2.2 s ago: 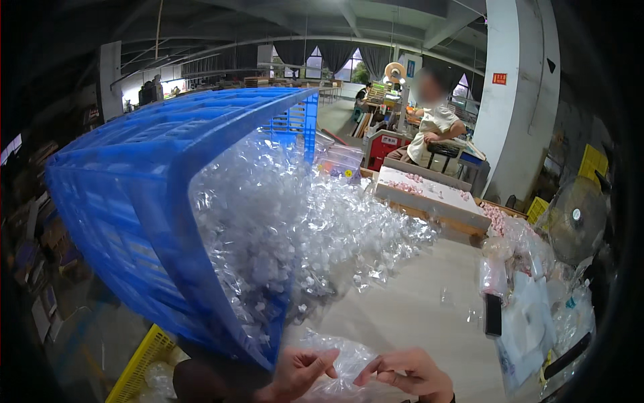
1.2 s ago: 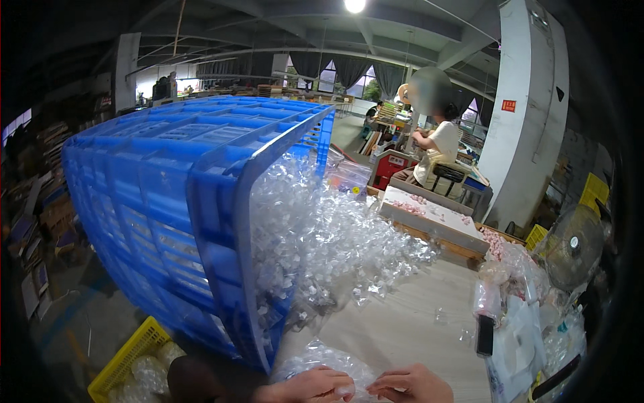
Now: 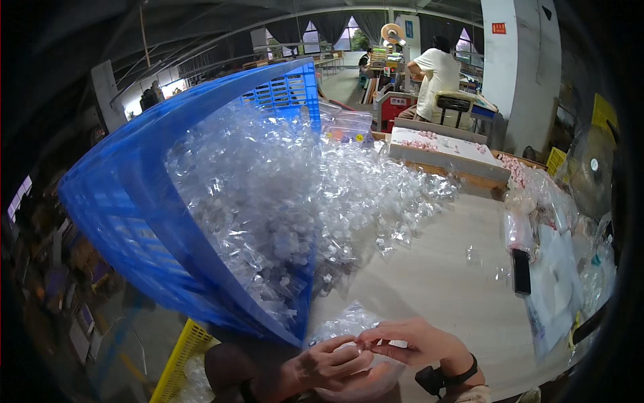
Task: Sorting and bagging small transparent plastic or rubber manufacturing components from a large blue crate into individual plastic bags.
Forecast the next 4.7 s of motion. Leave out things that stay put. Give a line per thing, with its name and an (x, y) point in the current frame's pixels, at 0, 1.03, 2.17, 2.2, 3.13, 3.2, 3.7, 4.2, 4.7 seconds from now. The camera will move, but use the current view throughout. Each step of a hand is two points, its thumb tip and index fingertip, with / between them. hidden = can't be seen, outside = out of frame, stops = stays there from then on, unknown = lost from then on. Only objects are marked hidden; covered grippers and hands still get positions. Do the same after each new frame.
clear plastic bag filled with parts: (354, 351) (358, 352) (363, 351) (362, 352) (395, 362) (391, 361) outside outside (200, 386)
small clear plastic wrapper: (501, 273) (501, 273) (471, 262) (471, 264) hidden hidden hidden hidden hidden
left hand: (362, 364)/(375, 360) (338, 398)/(345, 395) (359, 392)/(363, 383) (358, 391)/(364, 383) (359, 373)/(393, 353) (359, 369)/(391, 351) outside outside (166, 381)/(168, 380)
right hand: (379, 349)/(364, 338) (392, 338)/(390, 334) (466, 267)/(466, 261) (465, 268)/(465, 262) unknown

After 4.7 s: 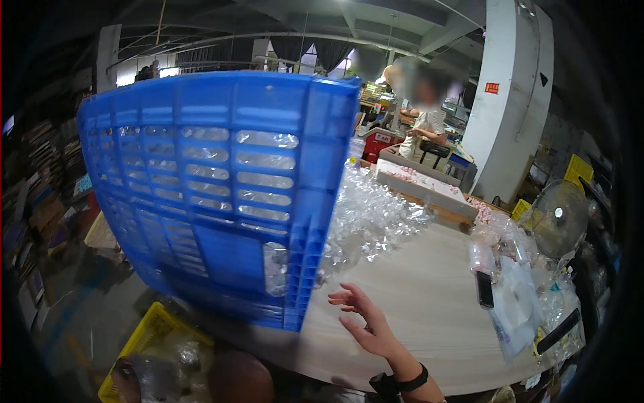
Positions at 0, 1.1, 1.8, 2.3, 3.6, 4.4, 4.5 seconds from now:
clear plastic bag filled with parts: (166, 375) outside (168, 353) hidden hidden hidden hidden
heap of small clear wrapped parts: (362, 217) hidden hidden hidden (343, 209) (333, 213) (338, 215)
left hand: (129, 365)/(130, 364) (142, 392)/(140, 388) (139, 339)/(142, 337) (163, 333)/(168, 326) (301, 371)/(314, 338) (310, 381)/(331, 344) (310, 375)/(329, 332)
right hand: (339, 319)/(344, 283) (343, 313)/(345, 298) (345, 318)/(353, 298) (312, 319)/(314, 311) (246, 277)/(234, 244) (258, 281)/(242, 264) (279, 280)/(263, 264)

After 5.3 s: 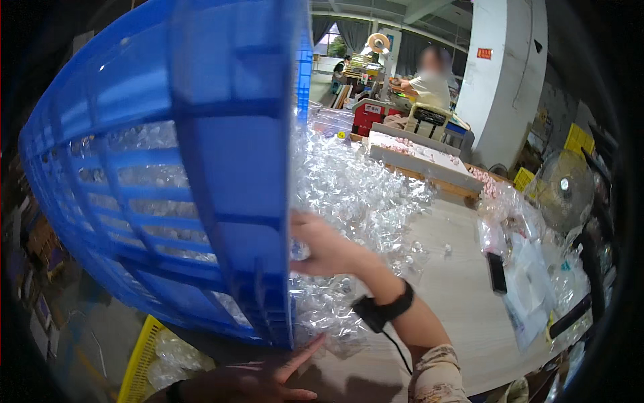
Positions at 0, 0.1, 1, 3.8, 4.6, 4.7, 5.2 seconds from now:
heap of small clear wrapped parts: (342, 227) (340, 217) (375, 233) (412, 243) (279, 201) (285, 205) (304, 192)
right hand: (286, 262)/(263, 221) (246, 290)/(215, 236) (275, 266)/(254, 253) (307, 229)/(298, 216) (276, 225)/(267, 210) (272, 221)/(263, 207) (304, 214)/(296, 200)

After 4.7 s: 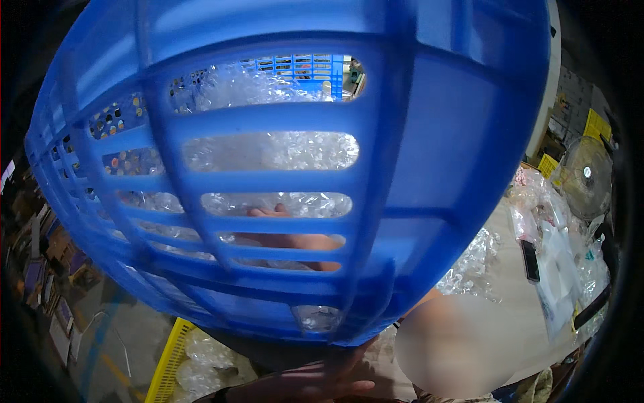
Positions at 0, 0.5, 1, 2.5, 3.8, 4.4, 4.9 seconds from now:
empty clear plastic bag: (558, 270) (558, 270) (558, 270) (558, 270) (558, 269) (556, 255) (567, 239)
heap of small clear wrapped parts: (322, 196) (341, 183) (409, 224) stops
right hand: (310, 214)/(300, 199) (342, 205)/(333, 191) (418, 246)/(412, 191) (536, 292)/(540, 286) (544, 284)/(547, 282) (560, 259)/(562, 259) (592, 198)/(587, 202)

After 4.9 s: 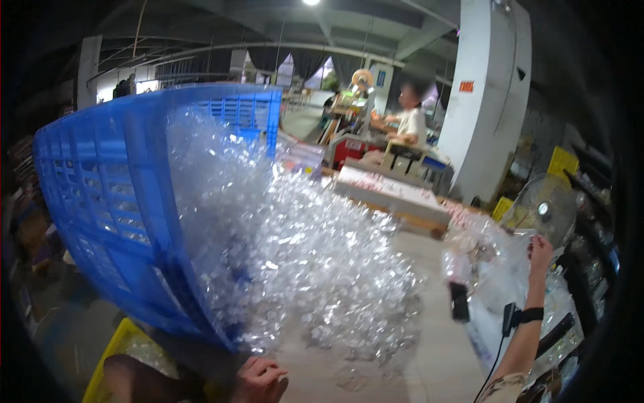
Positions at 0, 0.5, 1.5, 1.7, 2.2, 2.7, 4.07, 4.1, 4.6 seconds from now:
empty clear plastic bag: (503, 277) (525, 257) outside outside outside hidden hidden hidden outside
left hand: (285, 378)/(281, 373) (283, 375)/(291, 367) outside outside outside outside outside outside outside
right hand: (538, 232)/(532, 238) (562, 208)/(556, 198) outside outside outside outside outside outside (465, 401)/(448, 397)

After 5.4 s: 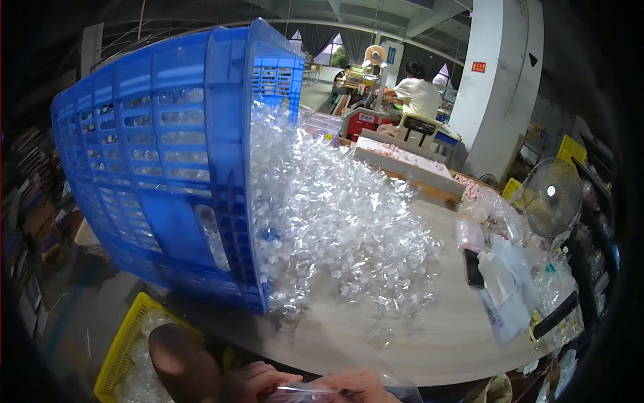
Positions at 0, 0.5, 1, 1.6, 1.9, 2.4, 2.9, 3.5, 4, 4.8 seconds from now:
empty clear plastic bag: (322, 393) (302, 381) (304, 386) (305, 391) (312, 376) (313, 379) (311, 375) (281, 397) (273, 393) (301, 389)
left hand: outside/(292, 384) (261, 374)/(266, 370) outside (282, 384)/(283, 377) (278, 367)/(280, 360) (278, 353)/(269, 374) (282, 352)/(276, 345) (277, 386)/(277, 386) (265, 385)/(263, 384) (262, 368)/(256, 370)
right hand: (325, 393)/(312, 385) (341, 380)/(340, 372) outside/(301, 385) (349, 395)/(328, 378) (362, 366)/(354, 367) (352, 372)/(356, 370) (346, 385)/(344, 382) (283, 401)/(288, 398) outside/(280, 400) (399, 338)/(404, 330)

